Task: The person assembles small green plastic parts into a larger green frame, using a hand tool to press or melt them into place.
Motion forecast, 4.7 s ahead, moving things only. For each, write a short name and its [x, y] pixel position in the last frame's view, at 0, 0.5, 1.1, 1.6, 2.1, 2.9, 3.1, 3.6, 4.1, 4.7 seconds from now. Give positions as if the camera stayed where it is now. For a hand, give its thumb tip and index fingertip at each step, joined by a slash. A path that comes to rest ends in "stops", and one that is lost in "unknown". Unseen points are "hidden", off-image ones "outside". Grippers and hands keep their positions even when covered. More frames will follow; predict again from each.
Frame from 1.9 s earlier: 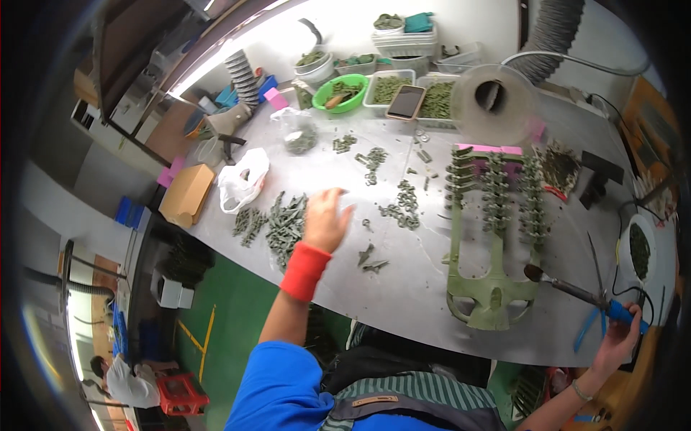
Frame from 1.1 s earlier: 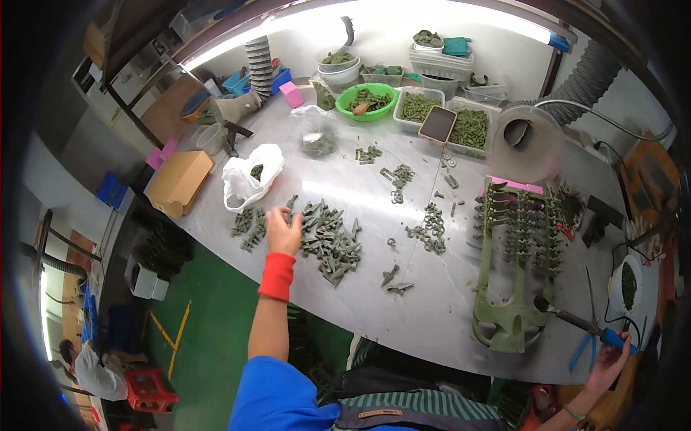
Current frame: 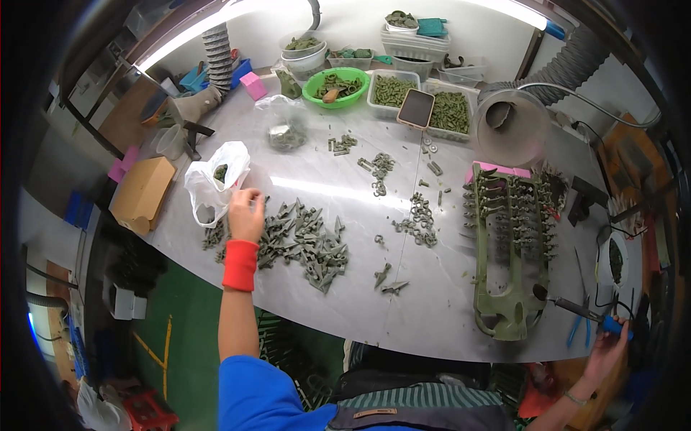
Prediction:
soldering iron with blue handle: [585, 312] [577, 309] [573, 309] [572, 307] [571, 307] [566, 306] stops
small green ring part: [379, 239] [379, 239] [379, 239] [379, 239] [379, 239] [393, 249] [404, 257] [408, 266] [401, 261] [397, 259]
left hand: [260, 199]/[257, 192] [349, 230]/[344, 222] [345, 230]/[340, 222] [321, 227]/[316, 223] [314, 234]/[309, 230] [391, 252]/[387, 245] [395, 260]/[393, 244] [397, 265]/[400, 262] [392, 265]/[389, 257] [390, 264]/[387, 259]
right hand: [625, 325]/[621, 320] [623, 321]/[617, 318] [620, 319]/[614, 316] [619, 319]/[612, 317] [616, 317]/[611, 314] stops

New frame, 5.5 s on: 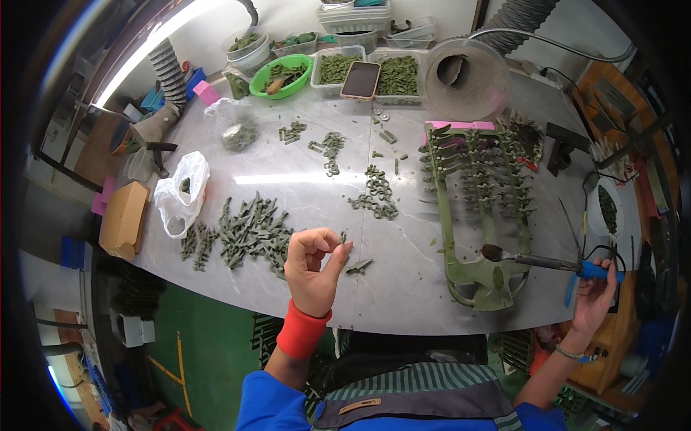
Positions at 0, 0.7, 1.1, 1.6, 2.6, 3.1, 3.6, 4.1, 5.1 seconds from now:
soldering iron with blue handle: [555, 264] [549, 257] [561, 251] [563, 249] [562, 254] [560, 256] [551, 256] [544, 258] [524, 253]
small green ring part: [343, 238] [337, 242] [344, 238] [324, 222] [320, 216] stops
small green pointed part: hidden hidden hidden hidden hidden hidden hidden [309, 239] [442, 188]
left hand: [346, 248]/[324, 246] [334, 247]/[334, 242] [345, 244]/[342, 236] [325, 226]/[324, 223] [320, 217]/[319, 212] [292, 215]/[289, 206] [296, 254]/[296, 244] [309, 247]/[308, 237] [434, 192]/[438, 184]
right hand: [612, 268]/[605, 265] [610, 264]/[603, 260] [613, 263]/[607, 254] [616, 259]/[610, 251] [616, 264]/[609, 259] [615, 266]/[609, 260] [611, 262]/[604, 258] [607, 261]/[599, 257] [576, 273]/[566, 267]

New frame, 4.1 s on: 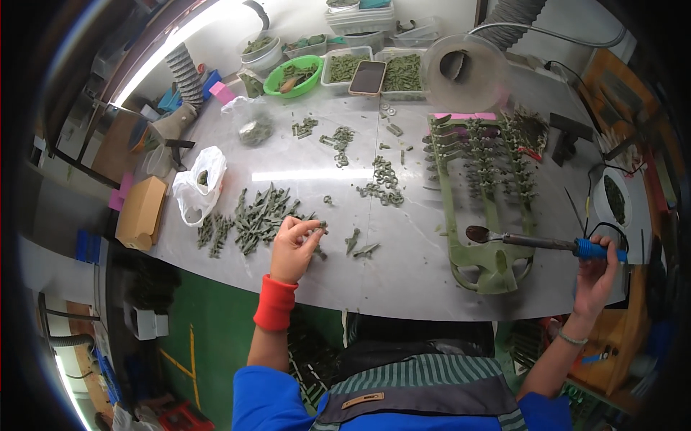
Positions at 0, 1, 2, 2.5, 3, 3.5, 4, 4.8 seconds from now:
soldering iron with blue handle: [548, 245] [526, 236] [521, 231] [517, 244] [520, 247] [523, 245] [524, 232] [526, 248]
small green pointed part: [320, 225] [446, 174] [448, 173] [444, 178] stops
small green pointed part: [352, 240] hidden hidden hidden [344, 229] [405, 204] [454, 186] [449, 195]
left hand: [319, 233]/[318, 223] [437, 178]/[440, 171] [434, 176]/[437, 167] [350, 244]/[343, 235] [343, 232]/[343, 222] [395, 209]/[399, 201] [439, 189]/[443, 181] [366, 226]/[359, 223]
right hand: [613, 247]/[604, 243] [579, 257]/[569, 250] [566, 254]/[558, 248] [578, 265]/[569, 258] [579, 264]/[570, 261] [577, 264]/[570, 259] [570, 253]/[561, 247] [585, 264]/[576, 259]

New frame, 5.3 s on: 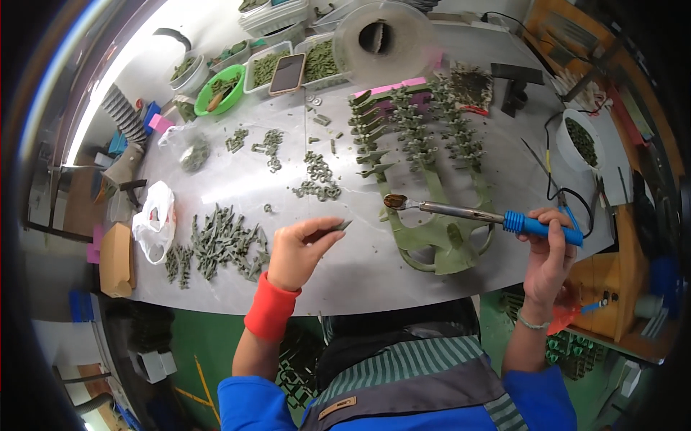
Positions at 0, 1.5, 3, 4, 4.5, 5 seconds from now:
soldering iron with blue handle: [484, 217] [479, 229] [481, 212] [492, 231] [486, 219] [497, 227]
small green pointed part: [338, 227] hidden [390, 198] stops
small green pointed part: hidden [247, 231] [383, 196] hidden hidden hidden
small green pointed part: hidden hidden hidden [311, 222] [398, 206] [394, 203]
left hand: [338, 236]/[338, 223] [251, 237]/[246, 231] [376, 198]/[380, 186] [302, 227]/[304, 220] [382, 212]/[385, 201] [381, 211]/[384, 199]
right hand: [555, 223]/[545, 220] [558, 222]/[545, 223] [545, 213]/[533, 210] [568, 226]/[557, 224] [551, 217]/[539, 214] [570, 220]/[559, 218]

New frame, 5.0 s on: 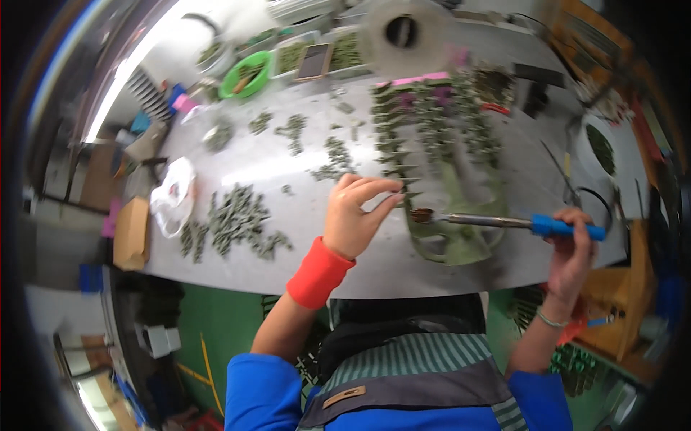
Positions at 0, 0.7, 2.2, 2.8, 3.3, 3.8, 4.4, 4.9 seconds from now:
soldering iron with blue handle: [507, 223] [517, 231] [542, 207] [539, 215] [536, 216] [542, 217] [537, 202] [536, 206]
small green pointed part: hidden [292, 223] [403, 199] stops
small green pointed part: hidden hidden hidden hidden [244, 200] [280, 211] [453, 174] [450, 176]
left hand: [394, 197]/[398, 186] [286, 231]/[285, 222] [415, 152]/[413, 142] [256, 200]/[247, 204] [251, 207]/[243, 207] [280, 213]/[277, 206] [439, 178]/[440, 170] [440, 180]/[440, 170]
right hand: [580, 221]/[570, 219] [594, 230]/[583, 229] [606, 216]/[596, 212] [610, 219]/[599, 215] [606, 218]/[595, 216] [611, 222]/[601, 221] [594, 210]/[584, 205] [599, 214]/[587, 208]

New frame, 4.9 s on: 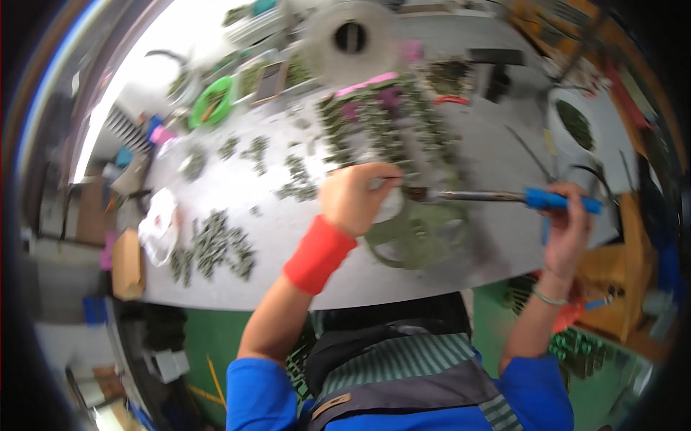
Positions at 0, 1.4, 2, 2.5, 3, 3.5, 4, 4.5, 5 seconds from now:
soldering iron with blue handle: [502, 197] [513, 205] [499, 196] [520, 210] [522, 213] [541, 190] [533, 182] [545, 202] [547, 205]
small green pointed part: hidden [361, 201] [408, 190] stops
small green pointed part: hidden hidden hidden hidden [239, 224] [442, 165] [449, 160] stops
left hand: [394, 184]/[394, 174] [348, 210]/[352, 197] [397, 196]/[398, 185] [246, 217]/[245, 215] [237, 225]/[239, 222] [429, 172]/[434, 160] [436, 163]/[438, 155] [267, 204]/[262, 203] [247, 246]/[242, 242]
right hand: [576, 196]/[561, 192] [587, 200]/[576, 199] [565, 188]/[552, 186] [597, 200]/[584, 199] [599, 206]/[587, 206] [603, 196]/[593, 190] [589, 187]/[579, 181] [614, 208]/[604, 202] [616, 212]/[606, 205]

